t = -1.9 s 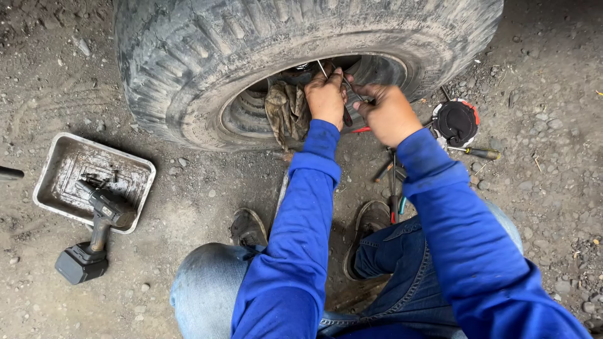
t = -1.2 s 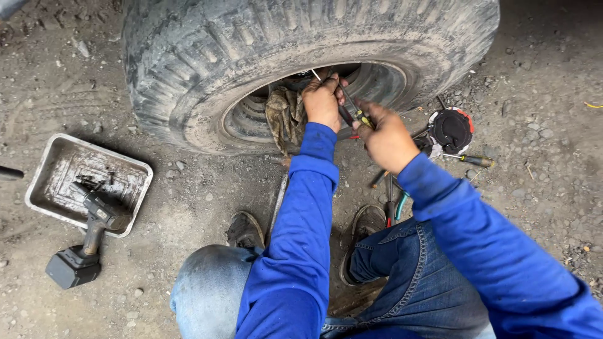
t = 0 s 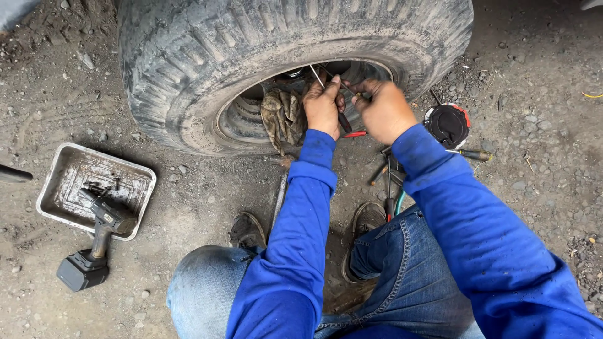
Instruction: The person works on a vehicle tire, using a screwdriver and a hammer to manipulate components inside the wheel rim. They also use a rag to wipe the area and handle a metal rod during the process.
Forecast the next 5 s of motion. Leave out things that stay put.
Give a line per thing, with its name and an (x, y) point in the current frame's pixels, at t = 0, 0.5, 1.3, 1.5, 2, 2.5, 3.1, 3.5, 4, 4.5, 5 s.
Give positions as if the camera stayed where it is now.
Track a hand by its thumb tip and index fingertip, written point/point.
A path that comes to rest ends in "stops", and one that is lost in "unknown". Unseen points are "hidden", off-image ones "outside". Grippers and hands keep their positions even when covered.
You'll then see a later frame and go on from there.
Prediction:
yellow-handled screwdriver: (362, 95) (336, 118) (327, 110) (330, 112) (358, 90) (355, 125) (347, 109) (337, 105) (313, 107) (317, 108) (323, 110)
dark-handled metal pick: (331, 97) (314, 103) (309, 97) (309, 94) (289, 106) (295, 102) (294, 108) (295, 110) (274, 121) (262, 136) (211, 177)
dirty rag: (284, 118) (284, 118) (284, 118) (284, 118) (303, 108) (302, 105) (296, 116) stops
left hand: (338, 79)/(335, 75) (327, 94)/(323, 83) (319, 85)/(317, 77) (320, 82)/(319, 77) (297, 98)/(302, 99) (302, 101)/(294, 80) (304, 108)/(287, 78) (303, 106)/(289, 75) (285, 126)/(278, 120) (267, 144)/(261, 145) (228, 176)/(222, 175)
right hand: (356, 99)/(351, 94) (335, 127)/(336, 110) (326, 113)/(322, 102) (322, 109)/(318, 100) (354, 93)/(348, 86) (359, 131)/(364, 133) (347, 116)/(350, 111) (337, 112)/(344, 113) (312, 111)/(307, 113) (318, 114)/(313, 113) (324, 118)/(319, 113)

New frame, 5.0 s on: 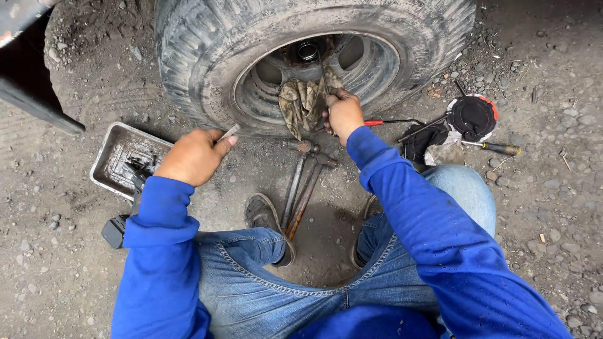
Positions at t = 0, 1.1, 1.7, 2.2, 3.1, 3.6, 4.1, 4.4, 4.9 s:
dark-handled metal pick: (218, 141) (226, 142) (225, 145) (241, 138) (239, 135) (243, 133) (235, 134) (242, 129) (240, 128)
left hand: (231, 140)/(228, 142) (238, 141)/(237, 144) (236, 143)/(236, 145) (252, 137)/(253, 142) (245, 136)/(251, 136) (249, 133)/(255, 134) (241, 134)/(245, 136) (250, 129)/(252, 133) (247, 128)/(248, 135)
right hand: (328, 98)/(324, 94) (313, 97)/(315, 93) (325, 94)/(326, 89) (315, 102)/(320, 97) (325, 106)/(327, 97) (323, 107)/(326, 99) (316, 112)/(318, 102) (316, 107)/(319, 90) (319, 111)/(319, 96)

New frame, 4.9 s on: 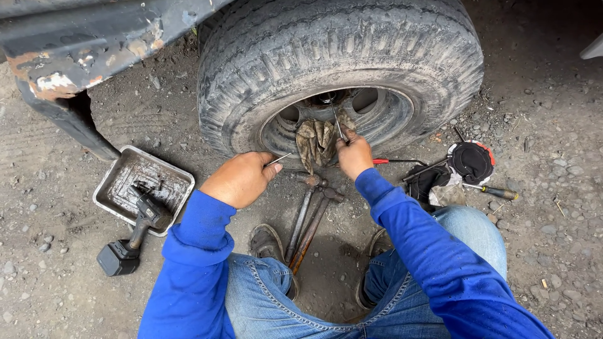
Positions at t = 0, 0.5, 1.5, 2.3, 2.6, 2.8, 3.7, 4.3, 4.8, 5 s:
yellow-handled screwdriver: (342, 135) (346, 127) (346, 125) (358, 116) (354, 119) (355, 119) (348, 134) (357, 147) (357, 145) (351, 145)
dark-handled metal pick: (267, 165) (263, 168) (266, 168) (270, 168) (273, 165) (272, 167) (335, 122) stops
left hand: (275, 165)/(273, 171) (272, 167)/(270, 173) (274, 169)/(273, 173) (280, 168)/(279, 171) (282, 167)/(281, 170) (281, 168)/(281, 170) (346, 114)/(340, 122) (346, 106)/(352, 113) (347, 104)/(352, 112) (346, 114)/(353, 119)
right hand: (336, 151)/(336, 137) (346, 134)/(341, 130) (349, 130)/(344, 126) (366, 134)/(358, 114) (357, 137)/(351, 116) (358, 136)/(354, 115) (349, 128)/(350, 131) (357, 150)/(356, 136) (354, 148)/(353, 134) (349, 148)/(346, 139)

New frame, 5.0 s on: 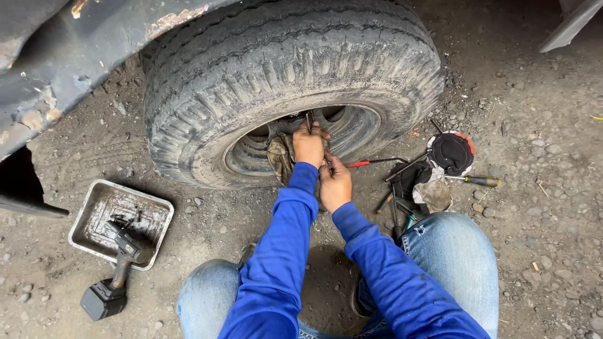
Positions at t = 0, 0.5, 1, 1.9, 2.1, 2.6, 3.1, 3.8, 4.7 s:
yellow-handled screwdriver: (324, 158) (347, 142) (332, 151) (334, 150) (343, 141) (352, 129) (332, 148) (337, 150) (299, 168)
dark-handled metal pick: (310, 132) (316, 129) (304, 128) (312, 135) (318, 133) (323, 128) (313, 130) (298, 137) (278, 137)
left hand: (316, 125)/(324, 129) (324, 119)/(332, 125) (318, 116)/(315, 111) (319, 115)/(318, 114) (320, 113)/(319, 111) (323, 110)/(324, 112) (318, 112)/(320, 113) (305, 127)/(311, 133) (288, 127)/(291, 126)
right hand: (322, 162)/(318, 153) (350, 148)/(346, 142) (333, 156)/(330, 147) (334, 157)/(330, 147) (347, 145)/(341, 139) (354, 132)/(348, 126) (334, 156)/(329, 145) (332, 152)/(328, 140) (299, 172)/(296, 163)

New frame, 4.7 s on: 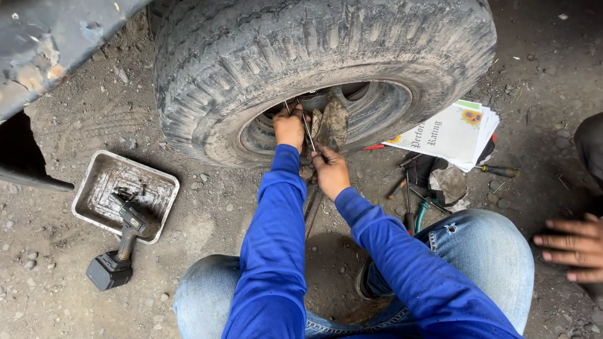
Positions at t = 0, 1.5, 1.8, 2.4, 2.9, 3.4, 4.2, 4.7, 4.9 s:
yellow-handled screwdriver: (314, 150) (312, 142) (305, 139) (302, 147) (307, 142) (308, 141) (311, 140) (309, 145) (311, 146)
dark-handled metal pick: (291, 116) (299, 127) (290, 126) (291, 120) (292, 115) (290, 114) (288, 111) hidden hidden
left hand: (302, 105)/(305, 104) (307, 122)/(309, 123) (301, 123)/(304, 124) (300, 117)/(296, 124) (304, 115)/(307, 115) (297, 112)/(300, 116) (301, 104)/(306, 101) stops
right hand: (314, 154)/(310, 145) (312, 149)/(311, 133) (299, 148)/(296, 134) (297, 148)/(290, 145) (307, 148)/(303, 130) (300, 152)/(296, 140) (309, 137)/(308, 125) (300, 140)/(303, 121) (302, 140)/(305, 121)

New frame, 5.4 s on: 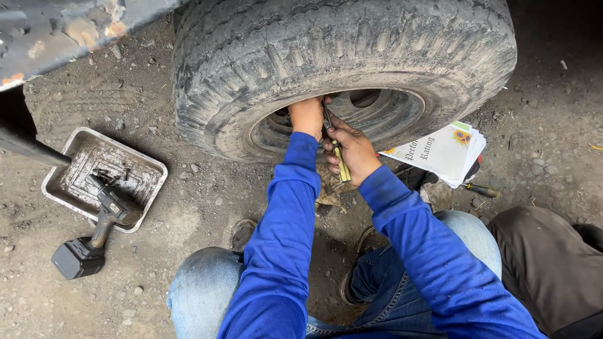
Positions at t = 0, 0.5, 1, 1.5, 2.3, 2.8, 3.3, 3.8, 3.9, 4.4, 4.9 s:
yellow-handled screwdriver: (335, 145) (323, 149) (321, 142) (323, 139) (338, 143) (349, 138) (350, 141) (350, 130) (352, 130) (355, 130) (364, 137)
dark-handled metal pick: hidden hidden hidden hidden hidden hidden hidden (323, 105) (327, 105) (327, 104) (346, 119)
left hand: (321, 93)/(324, 94) (313, 100)/(317, 103) (313, 103)/(315, 105) (313, 114)/(312, 108) (323, 107)/(325, 106) (330, 99)/(336, 99) (335, 91)/(345, 90) (336, 89)/(342, 95) (339, 90)/(345, 96) (343, 89)/(351, 96) (344, 94)/(351, 98)
right hand: (327, 131)/(328, 115) (320, 138)/(318, 124) (317, 145)/(318, 128) (319, 139)/(318, 121) (367, 120)/(361, 104) (351, 122)/(346, 108) (367, 111)/(358, 96) (352, 124)/(348, 109) (365, 104)/(358, 90) (359, 121)/(354, 108) (358, 129)/(356, 114)

